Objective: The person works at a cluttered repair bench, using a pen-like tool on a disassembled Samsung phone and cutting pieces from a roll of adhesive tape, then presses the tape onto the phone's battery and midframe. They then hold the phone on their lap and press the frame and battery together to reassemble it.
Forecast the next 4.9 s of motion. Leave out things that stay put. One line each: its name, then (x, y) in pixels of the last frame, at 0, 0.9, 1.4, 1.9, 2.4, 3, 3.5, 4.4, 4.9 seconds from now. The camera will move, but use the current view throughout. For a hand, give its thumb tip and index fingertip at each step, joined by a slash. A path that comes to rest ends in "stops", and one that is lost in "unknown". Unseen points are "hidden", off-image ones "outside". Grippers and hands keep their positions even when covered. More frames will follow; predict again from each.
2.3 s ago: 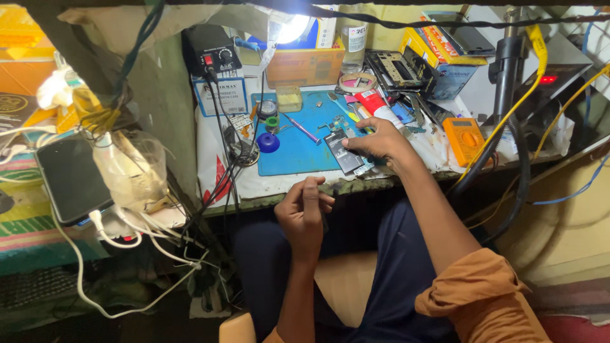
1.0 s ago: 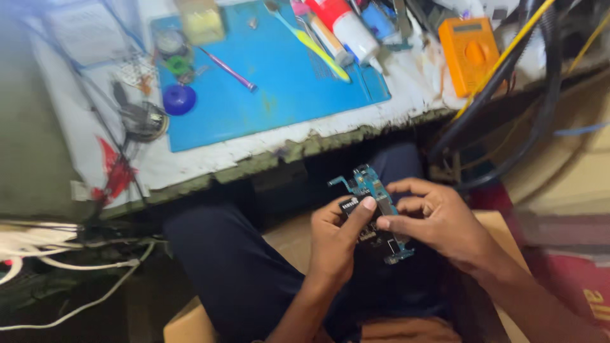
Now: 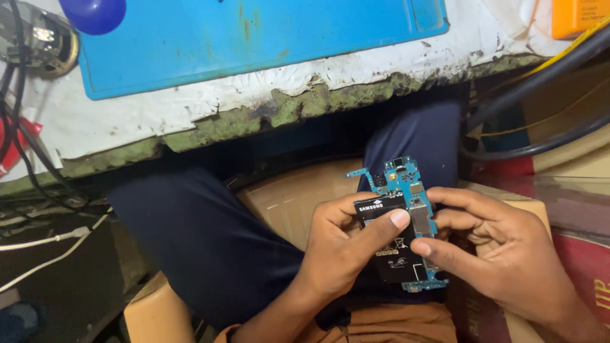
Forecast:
blue phone circuit board with black Samsung battery: (400, 227) (404, 224) (402, 223) (393, 205) (391, 198) (388, 196) (403, 211) (474, 216) (437, 168)
left hand: (397, 217)/(407, 212) (404, 221)/(407, 220) (404, 216)/(408, 214) (391, 196)/(398, 183) (391, 189)/(391, 178) (399, 199)/(398, 188) (421, 233)/(419, 217) outside outside
right hand: (428, 250)/(425, 197) (441, 239)/(435, 200) (450, 220)/(436, 199) (428, 258)/(411, 206) (460, 221)/(414, 211) (410, 241)/(409, 203) (419, 240)/(409, 227) (494, 248)/(480, 238) (451, 193)/(438, 187)

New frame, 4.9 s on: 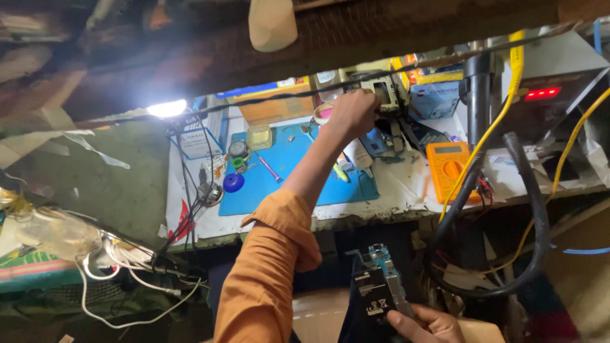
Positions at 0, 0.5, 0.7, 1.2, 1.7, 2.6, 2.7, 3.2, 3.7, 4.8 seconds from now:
blue phone circuit board with black Samsung battery: (380, 290) (363, 295) (364, 294) (361, 294) (422, 307) (398, 281) (413, 314) (385, 329) (364, 313) (356, 311)
black and silver phone midframe: (380, 93) (365, 95) (362, 99) hidden hidden (313, 306) (328, 338) outside outside outside
left hand: (377, 113)/(377, 107) (343, 117)/(357, 105) (362, 126)/(356, 120) (391, 93)/(375, 71) outside (292, 279)/(320, 274) (308, 322)/(331, 308) outside/(303, 336) outside outside
right hand: (390, 311)/(385, 306) (371, 316)/(370, 309) (372, 310)/(371, 304) (367, 313)/(366, 307) (438, 339)/(434, 331) (409, 302)/(407, 300) (427, 340)/(424, 335) outside (374, 338)/(377, 334) (368, 338)/(368, 331)

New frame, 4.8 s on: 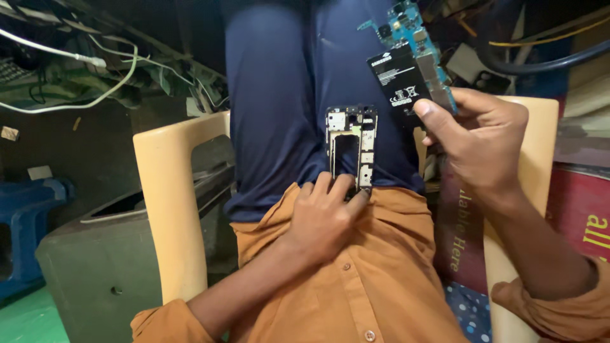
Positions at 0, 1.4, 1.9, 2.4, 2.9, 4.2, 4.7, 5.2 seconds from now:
blue phone circuit board with black Samsung battery: (410, 69) (403, 71) (408, 69) (408, 72) (415, 70) (429, 120) (384, 124) (410, 125)
black and silver phone midframe: (351, 152) (350, 151) (349, 150) (349, 148) (357, 151) (368, 150) (371, 131) (380, 125)
left hand: (354, 211)/(367, 190) (351, 203)/(350, 197) (348, 199)/(358, 182) (351, 195)/(356, 185) (340, 200)/(338, 189) (352, 145)/(351, 134) (355, 131)/(355, 116) (358, 128)/(362, 111)
right hand: (423, 103)/(422, 96) (415, 102)/(413, 92) (418, 101)/(414, 95) (422, 93)/(414, 88) (431, 93)/(423, 87) (438, 146)/(446, 128) (403, 148)/(404, 130) (424, 139)/(416, 131)

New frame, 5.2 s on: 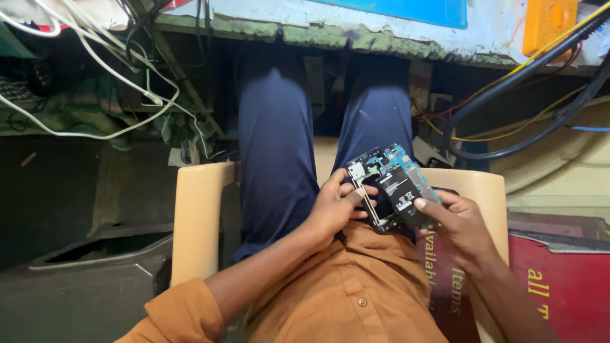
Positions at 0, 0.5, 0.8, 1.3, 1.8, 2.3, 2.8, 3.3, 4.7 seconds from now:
blue phone circuit board with black Samsung battery: (407, 191) (387, 192) (384, 190) (384, 193) (375, 194) (366, 196) (364, 191) (370, 189) (365, 185)
black and silver phone midframe: (381, 189) (378, 191) (378, 190) (378, 191) (371, 192) (363, 194) (361, 189) (367, 188) (361, 181)
left hand: (363, 190)/(365, 176) (363, 186)/(365, 172) (375, 188)/(376, 176) (369, 187)/(373, 179) (364, 187)/(367, 179) (358, 191)/(357, 178) (363, 194)/(349, 171) (362, 187)/(360, 171) (365, 188)/(354, 163)
right hand: (421, 203)/(411, 197) (403, 204)/(395, 198) (404, 203)/(394, 198) (419, 198)/(400, 193) (415, 210)/(401, 203) (400, 235)/(394, 210) (389, 235)/(394, 194) (390, 235)/(404, 191) (373, 235)/(394, 198)

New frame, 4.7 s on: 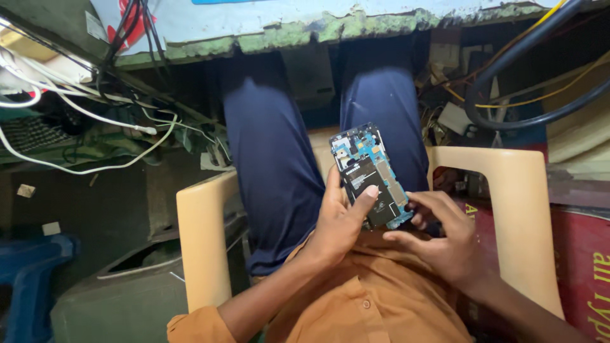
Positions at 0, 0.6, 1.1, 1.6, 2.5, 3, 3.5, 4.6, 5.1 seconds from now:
blue phone circuit board with black Samsung battery: (375, 183) (381, 195) (386, 192) (385, 191) (381, 189) (382, 190) (386, 184) (367, 183) (365, 184)
black and silver phone midframe: (370, 179) (378, 191) (382, 190) (381, 189) (377, 187) (379, 188) (382, 184) (364, 182) (363, 183)
left hand: (373, 188)/(361, 160) (386, 206)/(373, 170) (388, 207)/(376, 171) (393, 214)/(378, 174) (361, 182)/(378, 173) (368, 182)/(384, 171) (359, 182)/(386, 174) (373, 199)/(370, 178) (374, 206)/(369, 185)
right hand: (389, 235)/(409, 194) (409, 213)/(402, 208) (415, 210)/(406, 207) (414, 209)/(410, 200) (403, 228)/(399, 196) (402, 245)/(398, 211) (402, 240)/(403, 212) (397, 239)/(391, 237) (397, 237)/(390, 235)

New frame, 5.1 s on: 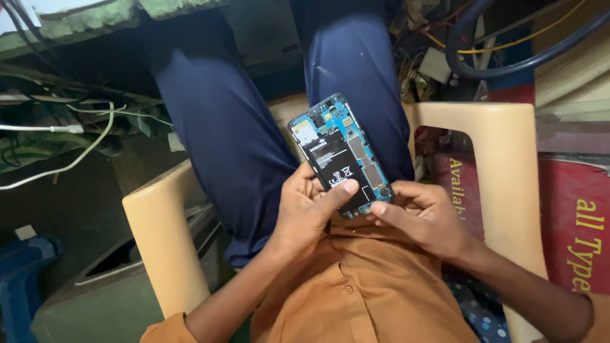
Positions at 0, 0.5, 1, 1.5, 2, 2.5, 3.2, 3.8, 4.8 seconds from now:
left hand: (350, 184)/(344, 160) (359, 187)/(345, 164) (358, 186)/(347, 159) (364, 191)/(354, 165) (359, 189)/(348, 163) (352, 183)/(341, 157) (363, 189)/(341, 159) (362, 189)/(344, 161) (339, 166)/(345, 151)
right hand: (379, 209)/(372, 207) (379, 207)/(375, 209) (379, 208)/(373, 206) (382, 203)/(372, 195) (381, 207)/(373, 199) (382, 201)/(379, 208) (383, 202)/(379, 206) (385, 202)/(382, 205) (380, 193)/(389, 148)

